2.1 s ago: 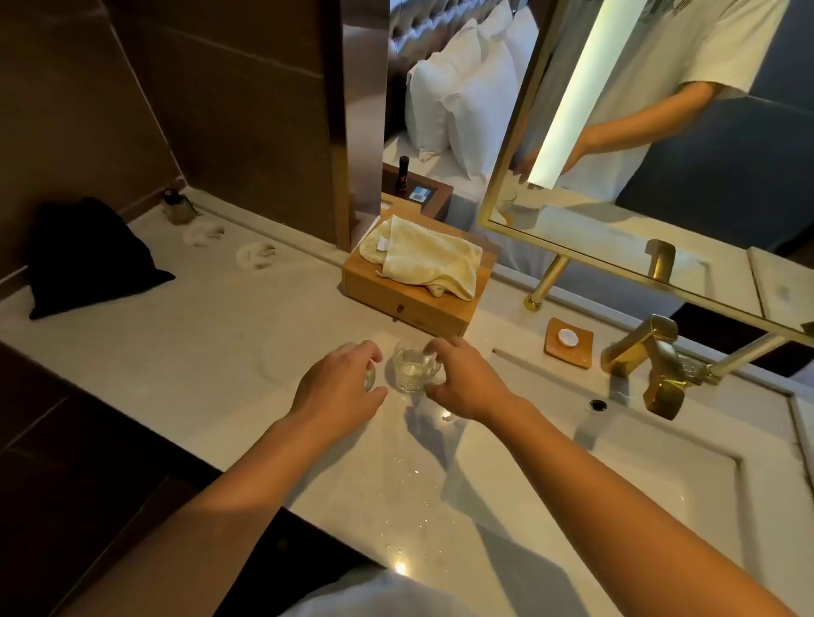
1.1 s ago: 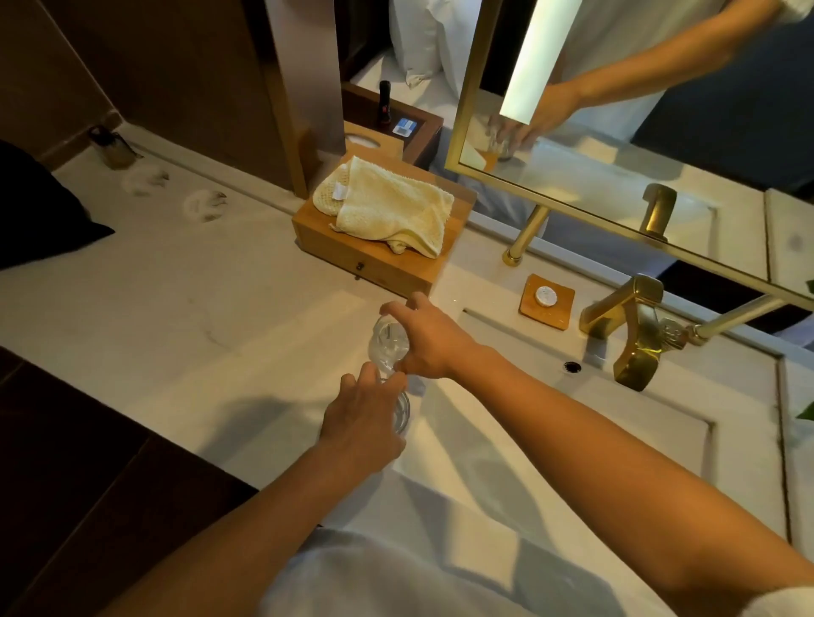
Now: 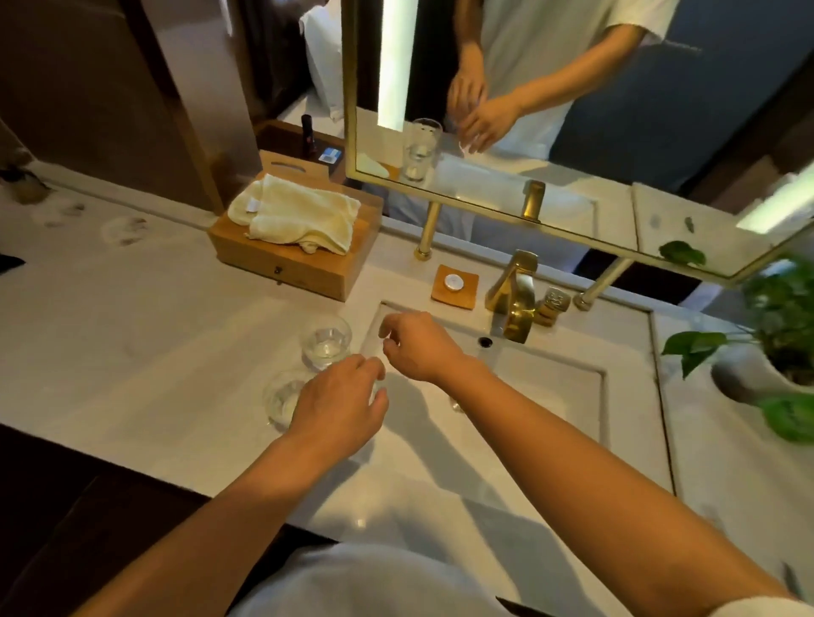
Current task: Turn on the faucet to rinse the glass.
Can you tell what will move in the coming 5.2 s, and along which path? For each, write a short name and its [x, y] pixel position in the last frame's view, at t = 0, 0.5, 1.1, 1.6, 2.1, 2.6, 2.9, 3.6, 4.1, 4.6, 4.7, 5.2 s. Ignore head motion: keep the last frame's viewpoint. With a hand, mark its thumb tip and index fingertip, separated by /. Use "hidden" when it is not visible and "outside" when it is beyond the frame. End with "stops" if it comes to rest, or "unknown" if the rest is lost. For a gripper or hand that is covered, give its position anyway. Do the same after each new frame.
left hand: [384, 379]/[383, 364] [405, 482]/[406, 490] [408, 479]/[410, 495] [420, 449]/[408, 481] [416, 452]/[408, 487] [413, 452]/[407, 487] [414, 452]/[407, 487] [417, 452]/[408, 479] [414, 457]/[407, 485] [411, 454]/[411, 470] [407, 457]/[403, 464] [324, 454]/[328, 464]
right hand: [388, 340]/[383, 334] [527, 382]/[529, 367] [548, 313]/[547, 303] unknown

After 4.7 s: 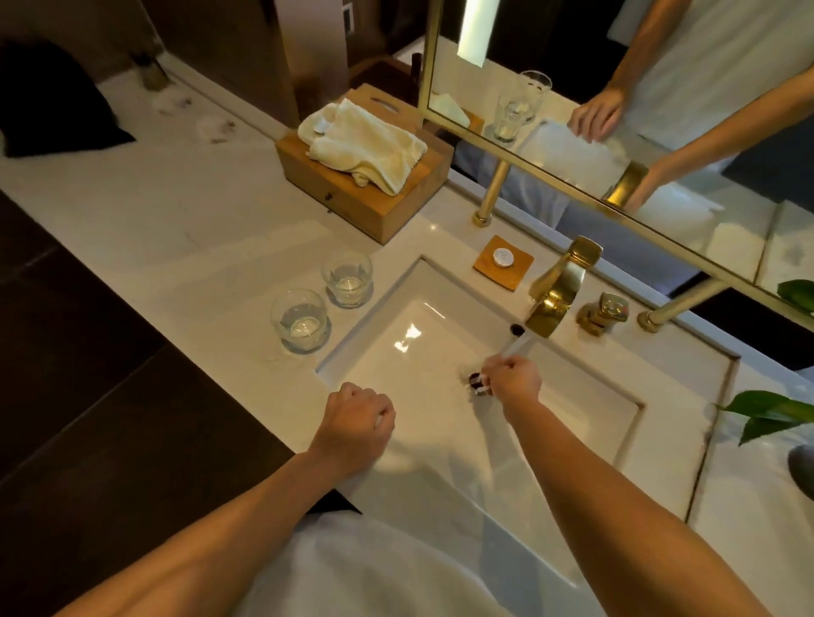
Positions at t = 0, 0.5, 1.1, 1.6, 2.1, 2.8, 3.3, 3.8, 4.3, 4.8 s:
clear drinking glass: [301, 321] [301, 321] [307, 319] [300, 323] [301, 324] [445, 252] [489, 305] [543, 344] [509, 353] [500, 365]
left hand: [388, 411]/[385, 417] [309, 377]/[309, 387] [318, 339]/[296, 288] [306, 348]/[293, 302] [311, 344]/[300, 295] [431, 303]/[440, 209] [470, 345]/[511, 292] [546, 329]/[545, 317] [515, 358]/[516, 328] [508, 344]/[502, 338]
right hand: [492, 361]/[489, 367] [400, 323]/[398, 332] [345, 283]/[339, 261] [295, 339]/[278, 286] [291, 354]/[289, 289] [411, 284]/[480, 216] [473, 315]/[518, 268] [526, 372]/[583, 316] [517, 376]/[559, 344] [508, 376]/[527, 357]

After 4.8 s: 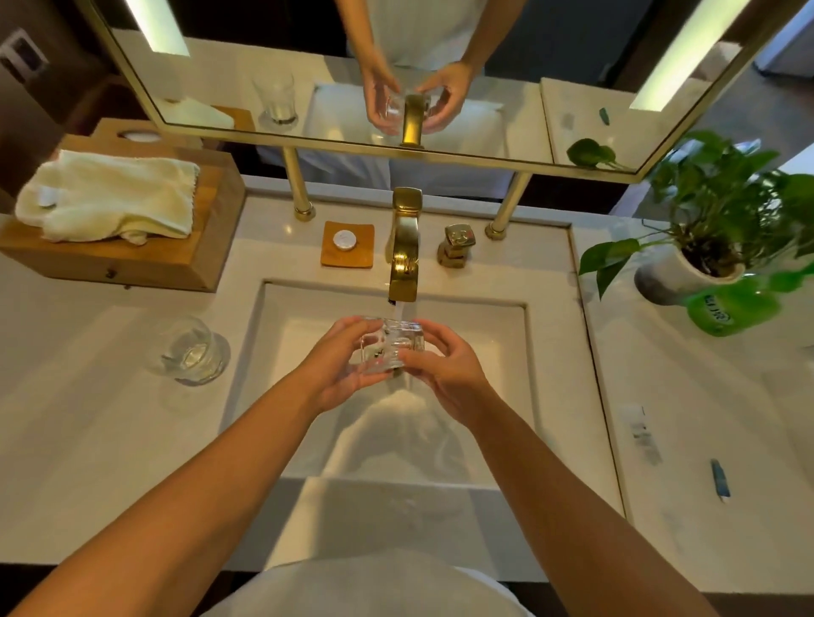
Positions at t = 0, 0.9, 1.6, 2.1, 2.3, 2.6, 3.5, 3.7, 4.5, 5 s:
clear drinking glass: [390, 346] [400, 332] [396, 334] [404, 333] [404, 331] [405, 335] [397, 329] [394, 326] [385, 330] [385, 329]
left hand: [383, 326]/[377, 321] [390, 298]/[392, 305] [380, 304]/[388, 309] [416, 327]/[405, 309] [418, 322]/[404, 313] [400, 303]/[410, 315] [417, 356]/[393, 310] [415, 354]/[394, 315] [407, 359]/[399, 316] [409, 350]/[400, 314]
right hand: [399, 356]/[407, 327] [400, 302]/[391, 309] [394, 305]/[388, 315] [394, 311]/[379, 331] [400, 316]/[388, 332] [415, 311]/[403, 323] [418, 325]/[412, 322] [391, 343]/[388, 326] [385, 377]/[380, 345] [385, 371]/[381, 341]

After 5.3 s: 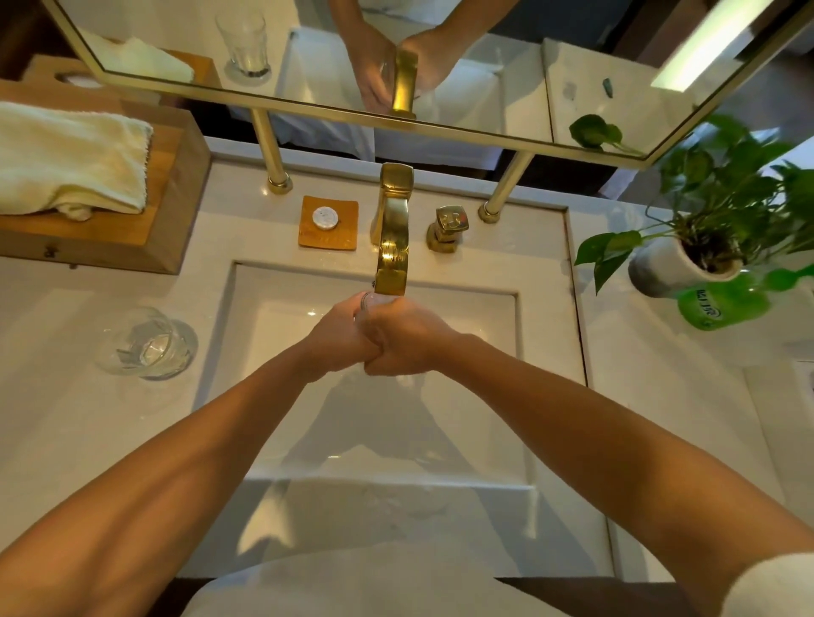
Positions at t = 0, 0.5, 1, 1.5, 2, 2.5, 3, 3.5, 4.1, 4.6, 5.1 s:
clear drinking glass: [369, 315] [378, 329] [374, 334] [372, 341] [367, 342] [373, 336] [378, 330] [370, 333] [369, 331] [379, 321] [393, 330]
left hand: [392, 344]/[394, 311] [357, 295]/[368, 306] [350, 312]/[364, 327] [372, 328]/[378, 335] [365, 329]/[378, 340] [351, 326]/[371, 335] [353, 303]/[364, 314] [379, 337]/[395, 344] [364, 331]/[387, 339] [387, 329]/[404, 343] [393, 353]/[408, 336]
right hand: [365, 360]/[362, 338] [365, 302]/[362, 325] [371, 304]/[366, 320] [365, 315]/[369, 338] [360, 315]/[361, 336] [365, 313]/[364, 334] [365, 307]/[359, 323] [353, 348]/[362, 356] [354, 337]/[384, 340] [358, 348]/[375, 302] [378, 365]/[375, 312]

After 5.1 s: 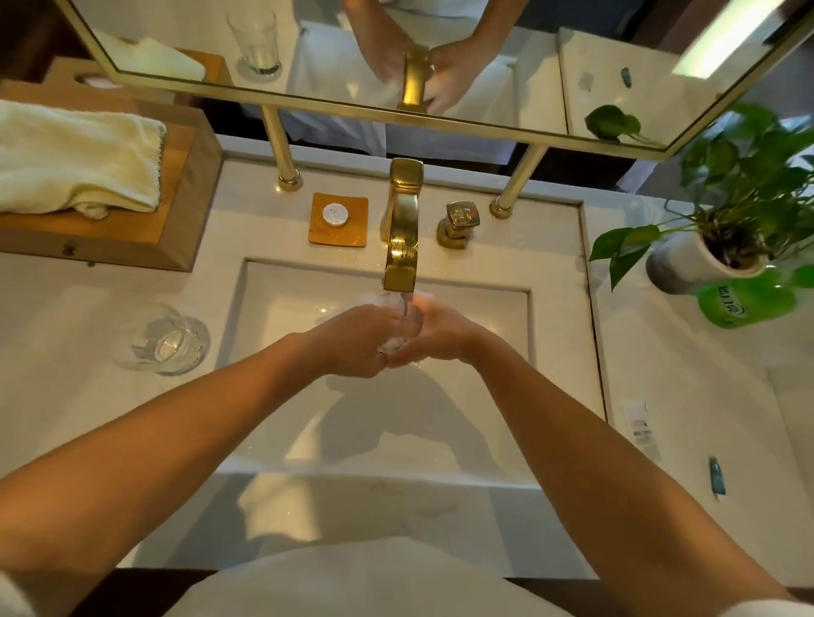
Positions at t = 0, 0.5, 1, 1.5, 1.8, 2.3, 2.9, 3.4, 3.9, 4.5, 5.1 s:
left hand: [403, 351]/[417, 333] [414, 311]/[409, 323] [381, 300]/[396, 314] [385, 304]/[393, 320] [412, 344]/[411, 344] [409, 328]/[407, 345] [417, 335]/[405, 341] [380, 346]/[398, 332] [401, 341]/[397, 334] [412, 340]/[404, 341] [412, 344]/[412, 341]
right hand: [387, 362]/[385, 309] [395, 300]/[377, 316] [387, 304]/[387, 306] [375, 312]/[376, 311] [393, 301]/[384, 327] [416, 292]/[383, 320] [402, 312]/[392, 324] [391, 301]/[366, 309] [402, 301]/[375, 316] [400, 296]/[376, 318] [409, 296]/[395, 312]

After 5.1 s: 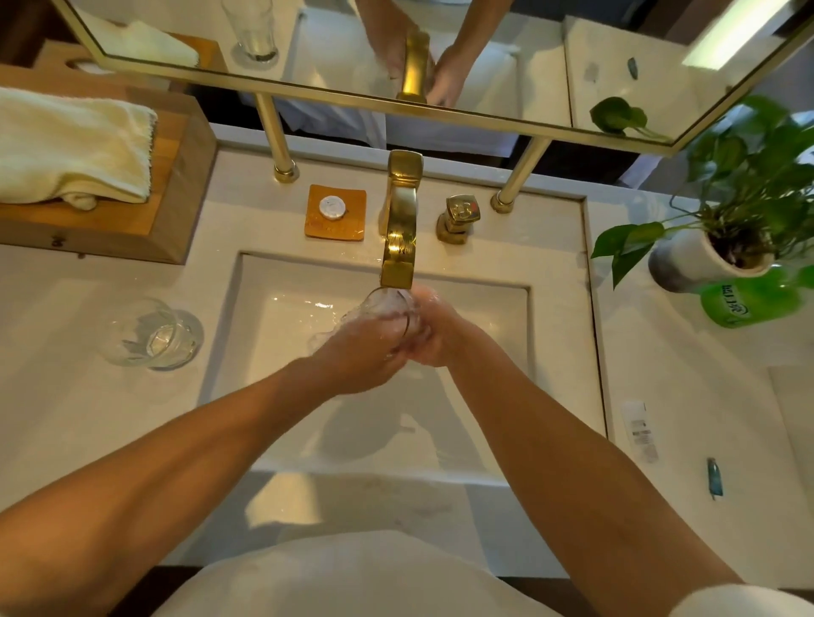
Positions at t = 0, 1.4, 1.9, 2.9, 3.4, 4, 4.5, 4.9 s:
clear drinking glass: [396, 319] [395, 324] [393, 313] [388, 327] [385, 349] [383, 367] [387, 389] [333, 410]
left hand: [409, 341]/[410, 338] [401, 317]/[381, 314] [416, 337]/[391, 280] [409, 359]/[377, 292] [404, 391]/[380, 310] [340, 446]/[315, 461] [340, 450]/[310, 475] [339, 452]/[314, 464]
right hand: [407, 291]/[392, 308] [403, 294]/[366, 307] [394, 293]/[362, 300] [386, 314]/[373, 316] [390, 392]/[372, 328] [382, 407]/[385, 349] [412, 430]/[416, 387] [341, 456]/[334, 405]

